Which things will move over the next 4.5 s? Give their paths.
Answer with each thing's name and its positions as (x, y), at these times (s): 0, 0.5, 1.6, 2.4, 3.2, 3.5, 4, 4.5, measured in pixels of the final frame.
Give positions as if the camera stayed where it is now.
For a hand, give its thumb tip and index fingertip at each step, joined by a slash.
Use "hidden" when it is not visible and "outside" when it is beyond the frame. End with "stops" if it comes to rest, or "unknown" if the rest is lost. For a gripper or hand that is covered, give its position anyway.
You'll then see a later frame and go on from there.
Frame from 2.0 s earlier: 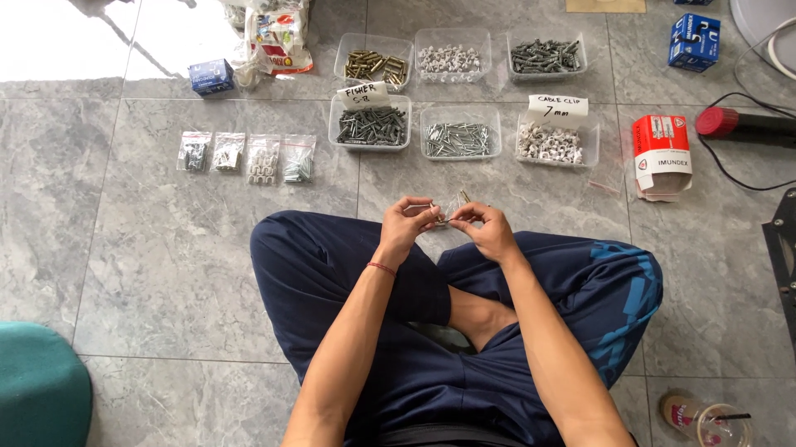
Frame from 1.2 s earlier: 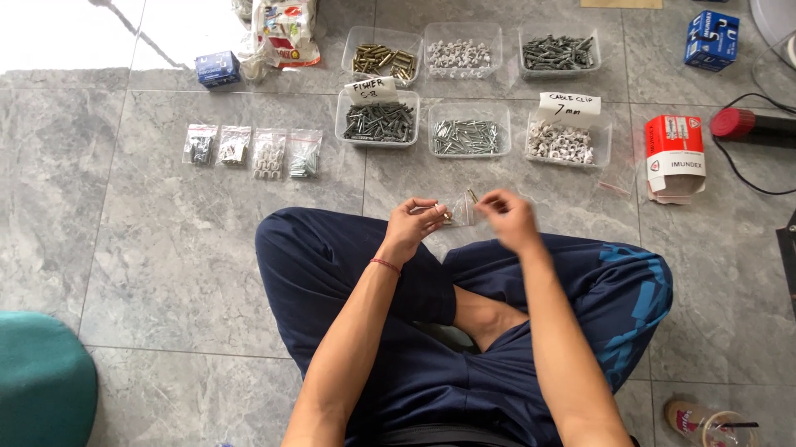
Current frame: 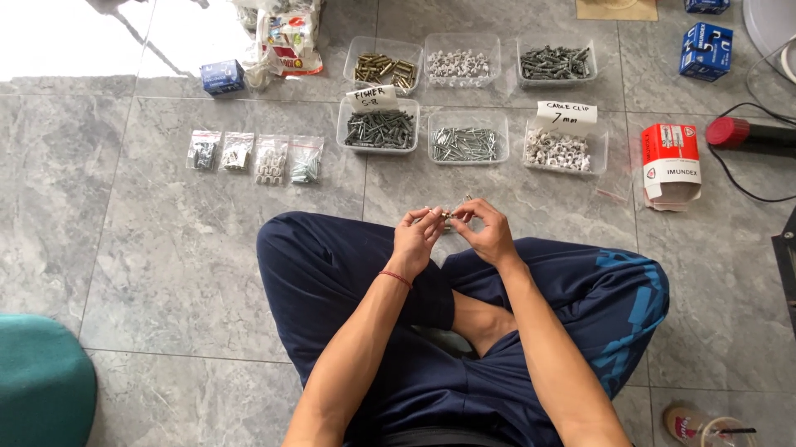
left hand: (438, 207)/(427, 210) (438, 206)/(426, 209) (442, 210)/(432, 213) (444, 209)/(436, 209) (445, 207)/(439, 205) (445, 207)/(440, 206) (443, 210)/(439, 202) (446, 211)/(445, 201)
right hand: (449, 221)/(453, 215) (447, 221)/(451, 217) (449, 218)/(454, 235) (448, 219)/(453, 238) (450, 211)/(447, 243) (457, 209)/(447, 240) (454, 209)/(451, 236) (455, 211)/(451, 233)

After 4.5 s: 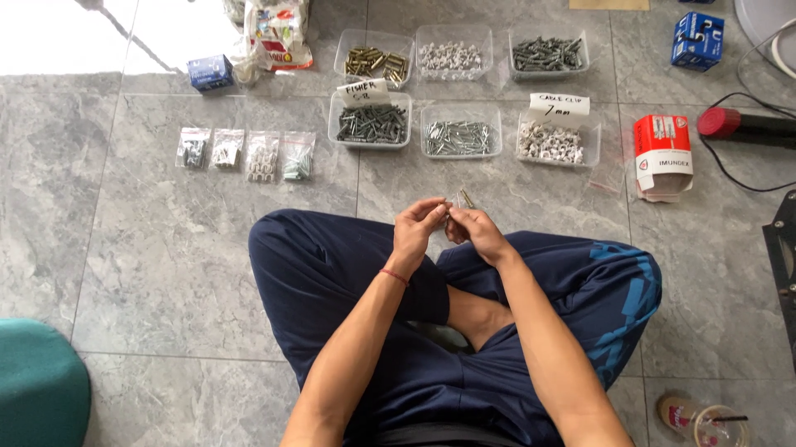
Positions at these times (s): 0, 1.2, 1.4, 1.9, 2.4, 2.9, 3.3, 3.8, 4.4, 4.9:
left hand: (443, 207)/(442, 197) (446, 216)/(444, 206) (443, 217)/(442, 213) (447, 208)/(441, 202) (452, 209)/(446, 203) (455, 204)/(452, 199) (450, 195)/(448, 193) (455, 207)/(455, 203) (448, 209)/(450, 210) (451, 212)/(453, 210)
right hand: (452, 207)/(448, 229) (482, 193)/(486, 185) (480, 195)/(480, 192) (473, 200)/(481, 195) (473, 200)/(479, 197) (461, 205)/(468, 206) (449, 213)/(453, 204) (464, 204)/(464, 187) (468, 209)/(463, 201) (472, 192)/(470, 178)

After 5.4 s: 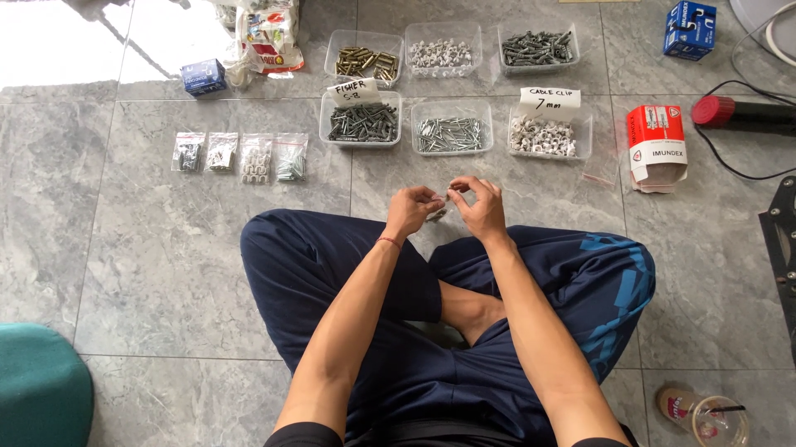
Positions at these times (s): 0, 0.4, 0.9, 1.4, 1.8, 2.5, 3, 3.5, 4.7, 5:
small clear zip bag: (438, 209) (437, 206) (446, 197) (439, 194) (441, 195) (447, 189) (453, 192) (454, 188) (440, 198) (442, 203)
left hand: (442, 208)/(438, 200) (443, 206)/(439, 197) (440, 188)/(438, 181) (428, 174)/(432, 172) (436, 188)/(434, 184) (436, 203)/(433, 194) (438, 208)/(435, 198) (434, 202)/(433, 195) (439, 193)/(435, 188) (439, 201)/(438, 196)
right hand: (446, 190)/(450, 185) (445, 193)/(450, 187) (435, 209)/(442, 181) (435, 201)/(436, 197) (440, 196)/(442, 190) (454, 189)/(451, 182) (458, 186)/(457, 181) (459, 185)/(458, 177) (448, 190)/(449, 190) (443, 195)/(444, 197)

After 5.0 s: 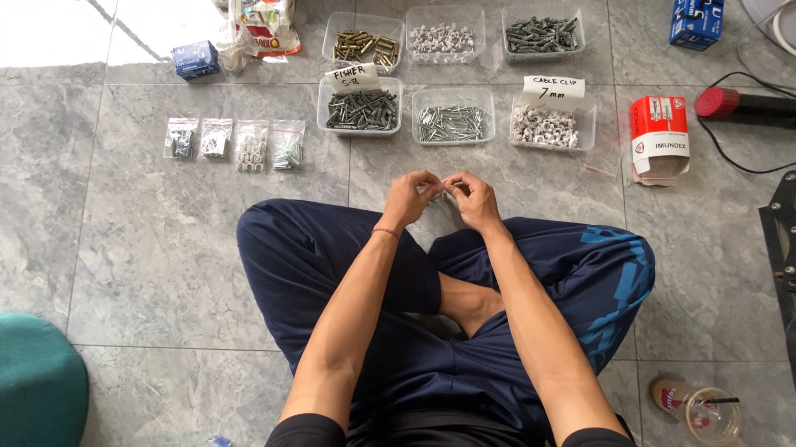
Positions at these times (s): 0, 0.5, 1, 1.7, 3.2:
right hand: (444, 185)/(445, 187) (459, 182)/(461, 183) (460, 180)/(460, 181) (446, 185)/(449, 186) (463, 176)/(465, 177)

